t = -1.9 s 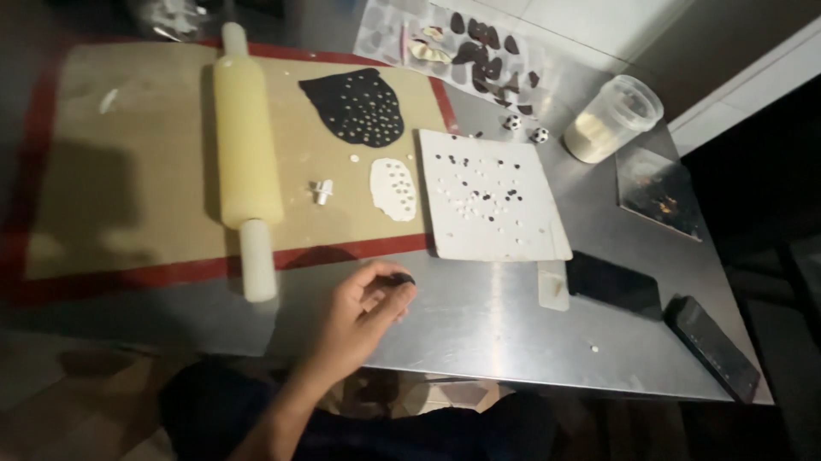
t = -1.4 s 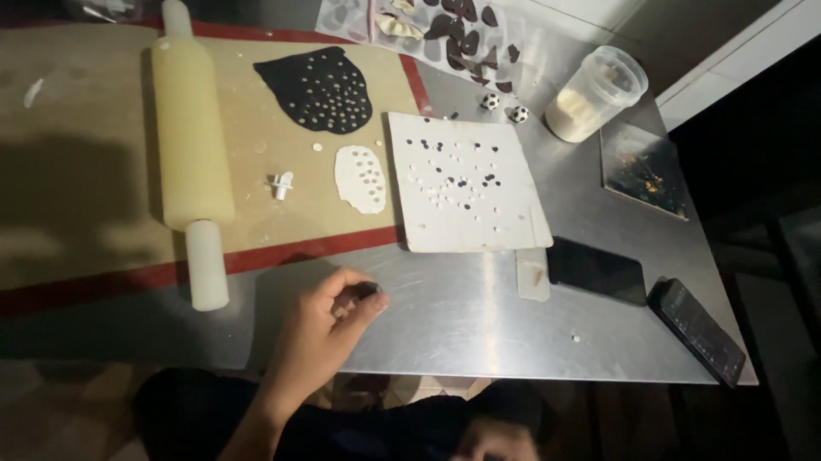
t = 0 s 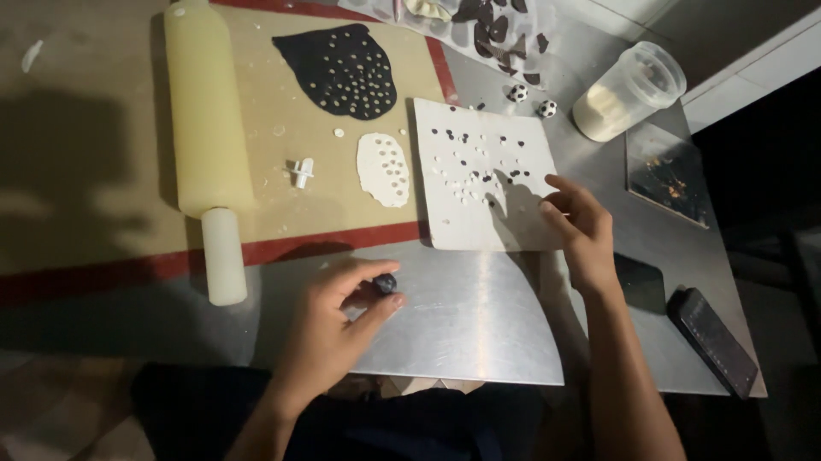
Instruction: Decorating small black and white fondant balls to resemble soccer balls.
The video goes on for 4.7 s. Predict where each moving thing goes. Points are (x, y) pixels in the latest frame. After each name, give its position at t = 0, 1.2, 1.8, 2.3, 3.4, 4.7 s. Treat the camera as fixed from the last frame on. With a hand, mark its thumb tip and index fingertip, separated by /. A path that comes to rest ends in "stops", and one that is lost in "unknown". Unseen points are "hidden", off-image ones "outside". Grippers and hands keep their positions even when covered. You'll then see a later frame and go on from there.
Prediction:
black fondant ball: (385, 284) (391, 293) (398, 294) (406, 293) stops
right hand: (544, 206)/(546, 180) (538, 173)/(540, 164) (423, 305)/(428, 297) (419, 300)/(431, 282) (530, 206)/(518, 184) (517, 195)/(511, 177)

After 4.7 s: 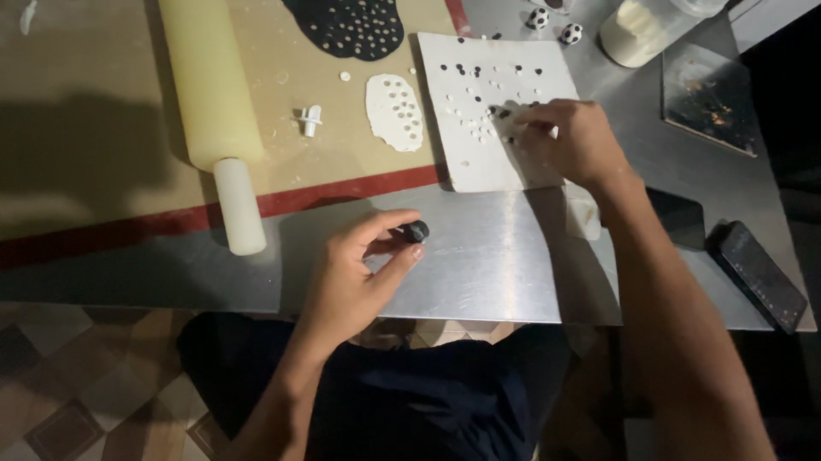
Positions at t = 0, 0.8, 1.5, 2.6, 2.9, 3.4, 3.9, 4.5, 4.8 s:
tiny white fondant cutout: hidden hidden hidden hidden hidden (512, 183) (491, 197) (462, 216) (445, 227)
right hand: (530, 134)/(523, 115) (523, 134)/(519, 123) (531, 159)/(526, 148) (539, 178)/(526, 166) (540, 174)/(532, 163) (527, 186)/(523, 179) (485, 212)/(488, 196) (478, 230)/(480, 219) (452, 238)/(457, 228)

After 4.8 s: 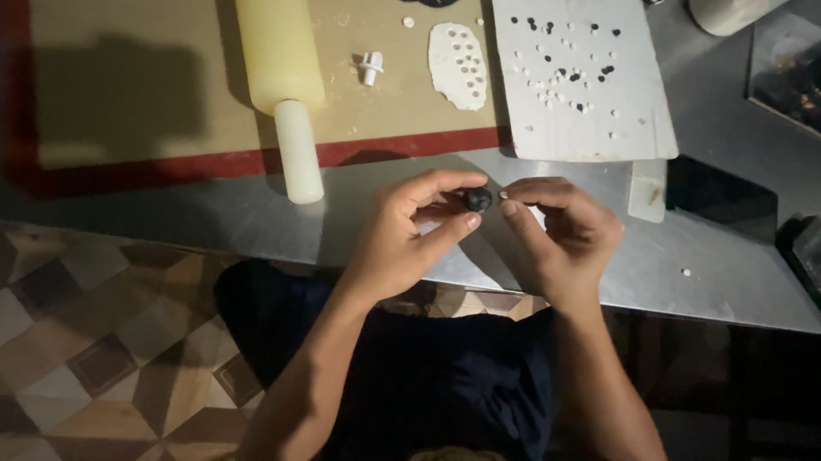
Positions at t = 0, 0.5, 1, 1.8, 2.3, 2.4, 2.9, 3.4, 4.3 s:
tiny white fondant cutout: (503, 195) (494, 196) (493, 197) (493, 198) (486, 203) (484, 204) (488, 204) stops
right hand: (509, 207)/(516, 197) (497, 205)/(506, 201) (497, 207)/(504, 200) (505, 207)/(507, 200) (499, 200)/(507, 185) (498, 199)/(505, 183) (510, 197)/(512, 180) (600, 114)/(598, 98) (579, 145)/(578, 134)

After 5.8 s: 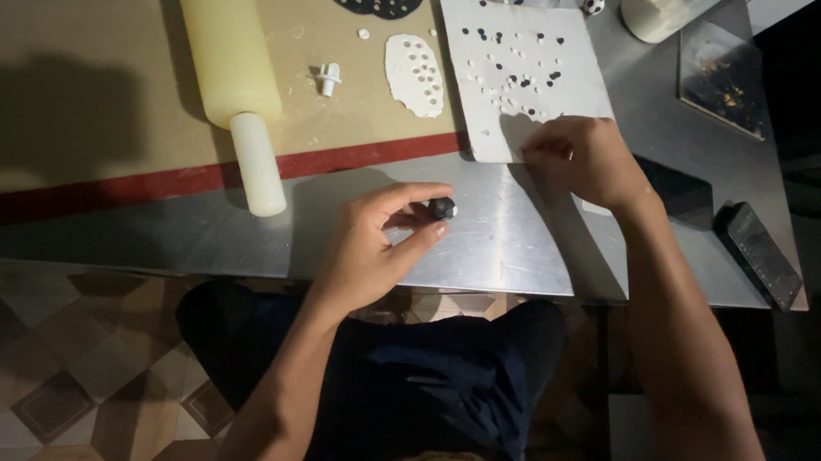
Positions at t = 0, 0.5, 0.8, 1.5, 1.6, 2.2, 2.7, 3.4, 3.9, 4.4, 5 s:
right hand: (533, 158)/(528, 145) (525, 172)/(519, 155) (518, 165)/(519, 154) (479, 208)/(480, 202) (479, 209)/(479, 203) (473, 218)/(470, 207) (474, 218)/(466, 204) (468, 229)/(467, 191) (467, 232)/(467, 190) (466, 206)/(467, 185) (469, 203)/(465, 185)

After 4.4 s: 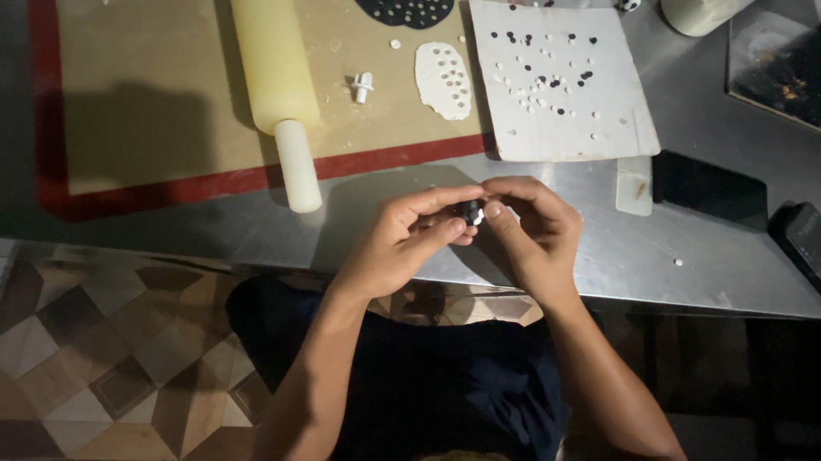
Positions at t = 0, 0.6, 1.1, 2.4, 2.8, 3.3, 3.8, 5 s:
black fondant ball: (472, 213) (469, 212) (469, 212) (441, 213) (442, 212) (447, 214) (447, 210) (470, 204)
tiny white fondant cutout: (477, 220) (477, 220) (477, 221) (449, 220) (453, 217) (457, 218) (458, 214) (472, 204)
tiny white fondant cutout: (480, 213) (480, 212) (478, 214) (450, 212) (453, 209) (457, 210) (458, 207) (476, 197)
tiny white fondant cutout: hidden hidden hidden hidden hidden hidden (527, 176) (472, 222)
left hand: (461, 226)/(478, 191) (460, 226)/(475, 191) (460, 226)/(474, 192) (442, 231)/(453, 205) (447, 231)/(452, 198) (449, 235)/(455, 199) (449, 230)/(457, 193) (468, 222)/(448, 189)
right hand: (489, 208)/(490, 187) (492, 205)/(489, 187) (489, 205)/(487, 188) (601, 145)/(595, 124) (557, 129)/(557, 113) (554, 124)/(551, 115) (533, 179)/(525, 182) (479, 227)/(482, 221)

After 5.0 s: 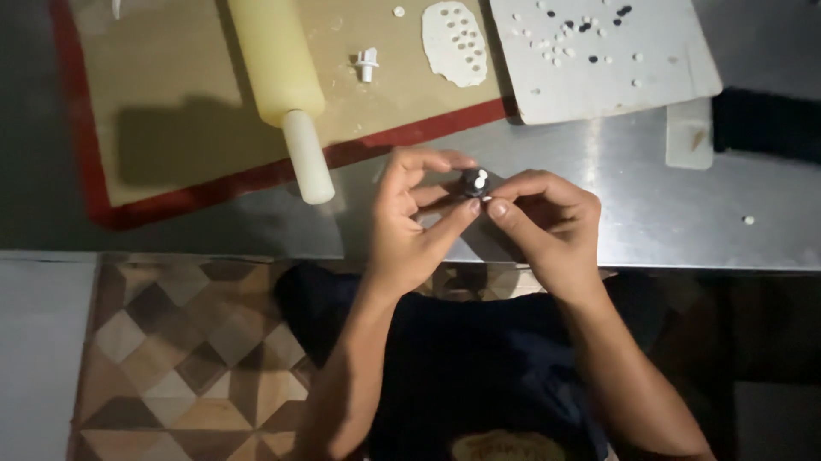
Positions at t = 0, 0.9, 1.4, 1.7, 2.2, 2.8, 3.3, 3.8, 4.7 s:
black fondant ball: (476, 183) (472, 197) (471, 198) (473, 197) (471, 197) (478, 198) (476, 194) (485, 195) (475, 209)
tiny white fondant cutout: (478, 183) (472, 208) (472, 210) (472, 210) (467, 207) (474, 204) (471, 200) (476, 195) (469, 213)
tiny white fondant cutout: (482, 174) (472, 198) (470, 201) (469, 200) (466, 197) (475, 194) (474, 192) (479, 187) (472, 203)
tiny white fondant cutout: (486, 200) (481, 208) (481, 210) (479, 209) (476, 208) (481, 208) (479, 205) (485, 202) (479, 218)
left hand: (476, 203)/(449, 169) (479, 216)/(459, 197) (475, 214)/(459, 199) (475, 211)/(459, 199) (477, 212)/(456, 193) (480, 220)/(464, 193) (478, 210)/(463, 193) (480, 209)/(467, 176) (475, 225)/(466, 200)
right hand: (494, 205)/(498, 197) (487, 212)/(494, 211) (485, 213)/(493, 210) (485, 211)/(500, 200) (490, 207)/(498, 201) (489, 209)/(499, 206) (488, 212)/(498, 204) (661, 69)/(655, 52) (643, 29)/(637, 11)

